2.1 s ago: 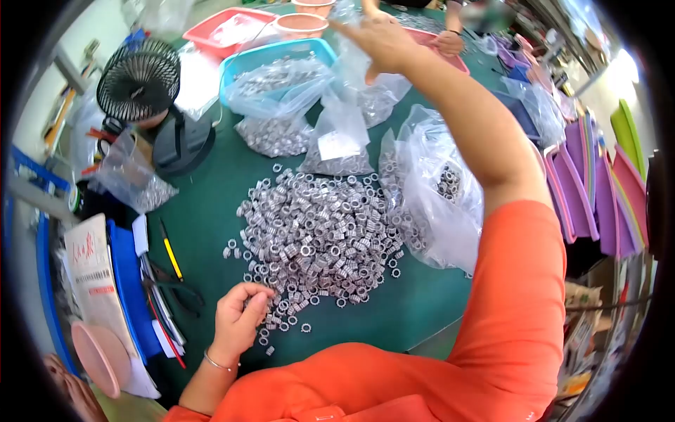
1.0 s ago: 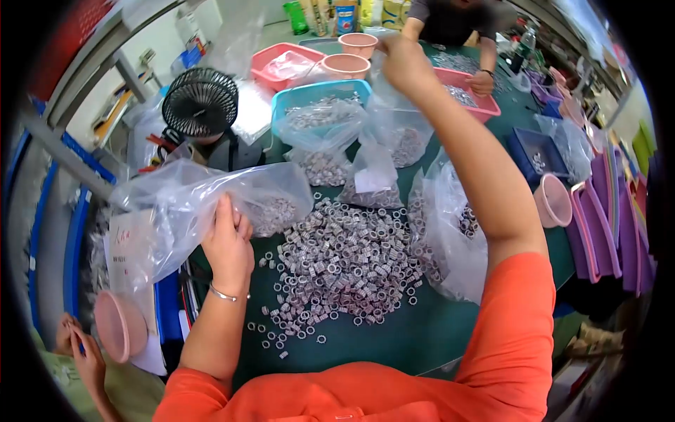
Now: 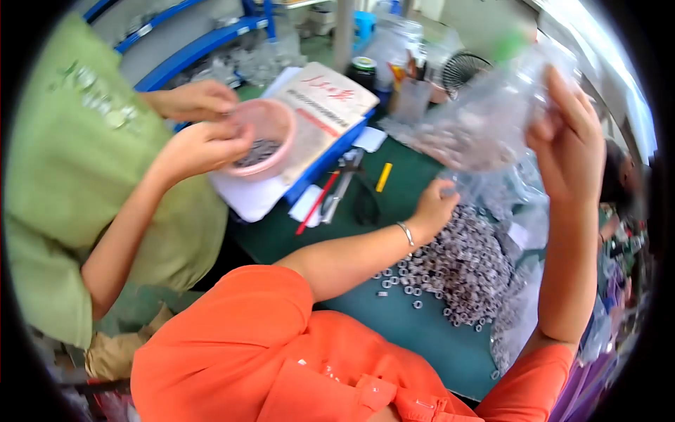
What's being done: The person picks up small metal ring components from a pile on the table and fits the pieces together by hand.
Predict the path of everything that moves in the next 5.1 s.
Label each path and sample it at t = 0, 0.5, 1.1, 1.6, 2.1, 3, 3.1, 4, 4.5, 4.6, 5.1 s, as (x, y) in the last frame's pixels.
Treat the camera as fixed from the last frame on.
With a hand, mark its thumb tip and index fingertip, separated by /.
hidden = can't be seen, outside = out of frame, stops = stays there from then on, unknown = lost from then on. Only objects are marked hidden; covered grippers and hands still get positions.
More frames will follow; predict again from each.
small clear bag of metal parts: (487, 121) (224, 122) (267, 125) hidden hidden hidden hidden hidden hidden hidden hidden
pink rectangular basket of metal parts: (583, 237) (583, 237) (583, 237) (583, 237) (579, 233) (572, 255) stops
left hand: (457, 195)/(452, 183) (390, 186)/(392, 180) (429, 215)/(430, 218) (428, 227)/(429, 229) stops
right hand: (558, 76)/(545, 80) (239, 86)/(246, 89) (561, 239)/(572, 226) (597, 219)/(591, 222) (569, 226)/(564, 231) (570, 277)/(570, 279) (578, 274)/(579, 273) (582, 256)/(583, 254) (574, 252)/(576, 250) stops

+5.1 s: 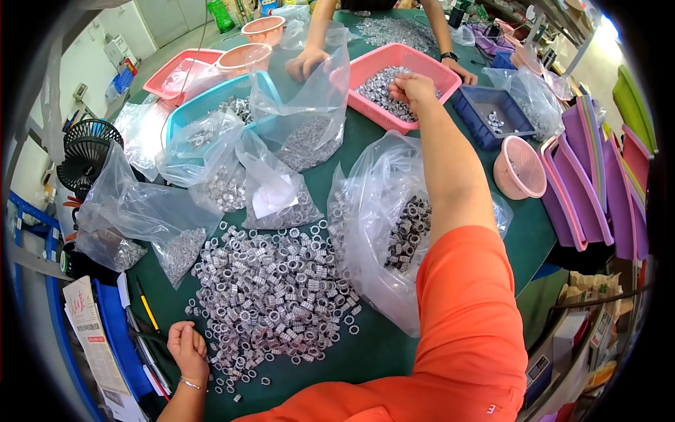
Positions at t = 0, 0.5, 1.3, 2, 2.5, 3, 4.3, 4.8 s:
right hand: (398, 79)/(394, 78) (392, 91)/(395, 92) (407, 71)/(405, 73) (407, 67)/(406, 64) (408, 67)/(406, 63) (411, 66)/(407, 62) (408, 67)/(413, 60) (418, 59)/(411, 57)

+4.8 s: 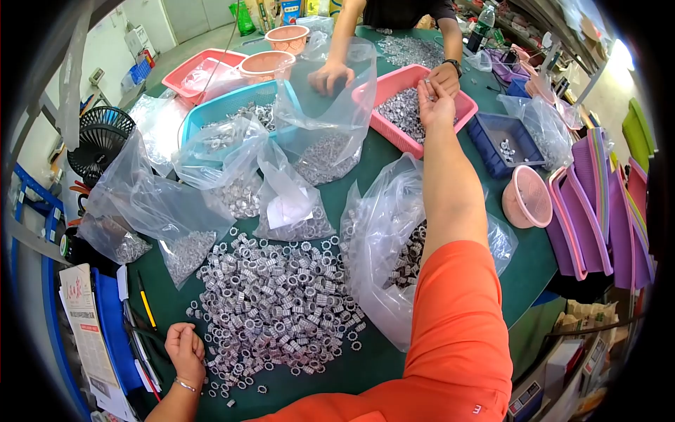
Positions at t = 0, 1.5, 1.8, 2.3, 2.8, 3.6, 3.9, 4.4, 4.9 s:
handful of ribbed metal rings: hidden hidden hidden (175, 338) (211, 393) (211, 394) (211, 393) (202, 396) (204, 396)
right hand: (439, 83)/(432, 81) (375, 114)/(379, 114) (389, 133)/(396, 125) (380, 381)/(373, 360) (225, 403)/(214, 402) (221, 393)/(216, 388) stops

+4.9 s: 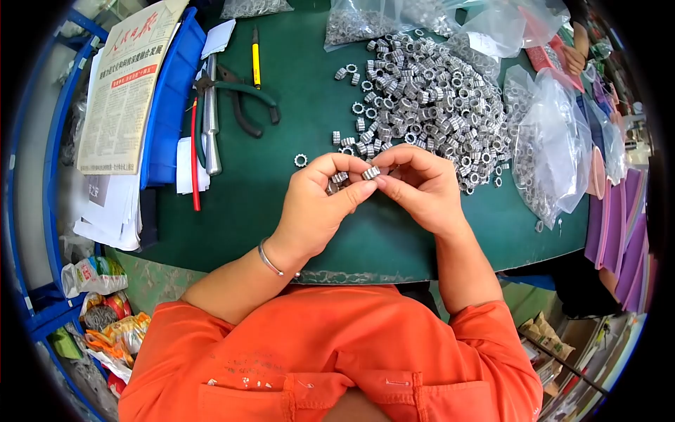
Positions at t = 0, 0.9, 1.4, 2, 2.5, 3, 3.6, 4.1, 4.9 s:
handful of ribbed metal rings: (337, 181) (339, 177) hidden hidden hidden (338, 195) hidden hidden hidden
ribbed metal ring: (370, 173) (375, 166) (370, 163) (415, 166) (418, 182) hidden hidden hidden hidden
left hand: (371, 184)/(366, 168) (359, 165)/(366, 163) (357, 164)/(368, 160) (353, 158)/(366, 155) (352, 161)/(358, 156) (349, 158)/(359, 153) outside unknown
right hand: (381, 177)/(377, 163) (374, 175)/(386, 140) (372, 173)/(392, 127) (408, 151)/(407, 139) (428, 128)/(415, 131) (460, 120)/(448, 104) (444, 150)/(435, 148) unknown

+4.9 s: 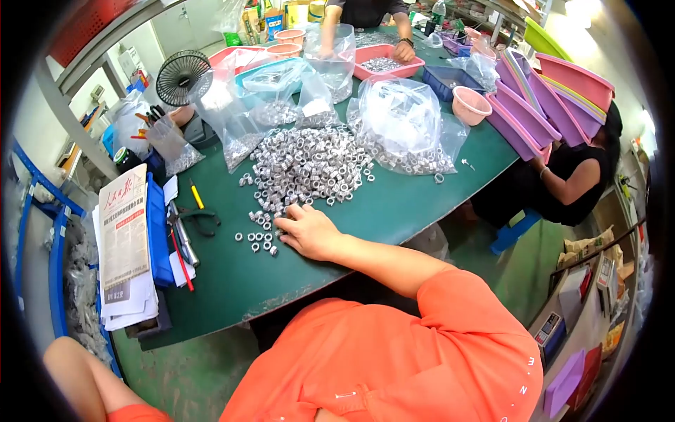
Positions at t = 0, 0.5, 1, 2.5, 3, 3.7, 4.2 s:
right hand: (285, 238)/(281, 226) (338, 200)/(336, 195) (323, 242)/(316, 231) (302, 238)/(303, 231) (311, 235)/(305, 229) (299, 244)/(295, 237) (303, 245)/(298, 238)

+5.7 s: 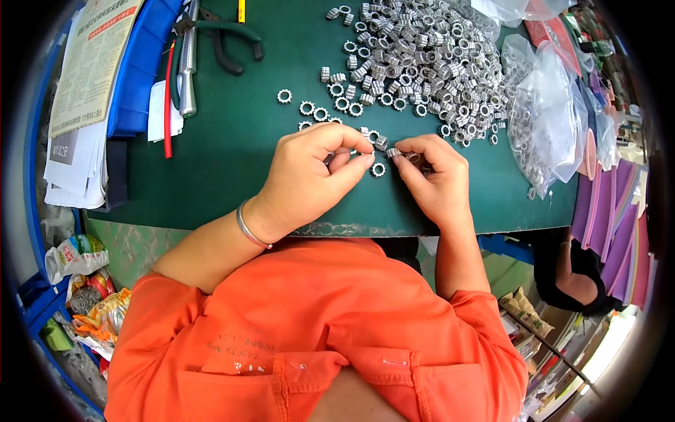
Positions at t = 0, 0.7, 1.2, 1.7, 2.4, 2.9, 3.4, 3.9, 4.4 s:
small bunch of ribbed metal rings: (411, 159) (402, 169) (415, 177) (412, 180) (407, 180) (410, 176) (400, 169) (405, 167) hidden
ribbed metal ring: (393, 153) (383, 163) (384, 165) (389, 165) (383, 164) (387, 163) (383, 165) stops
left hand: (362, 159)/(362, 150) (367, 170)/(373, 159) (369, 173)/(375, 159) (374, 170)/(372, 166) (378, 168)/(380, 157) (374, 173)/(374, 156) (369, 171)/(373, 157) (374, 173)/(375, 162) (376, 177)/(374, 167)
right hand: (401, 158)/(400, 145) (384, 171)/(385, 156) (387, 173)/(409, 149) (389, 171)/(397, 159) (385, 175)/(393, 160) (390, 176)/(394, 165) (389, 173)/(391, 161) (392, 168)/(387, 157) (389, 169)/(384, 160)

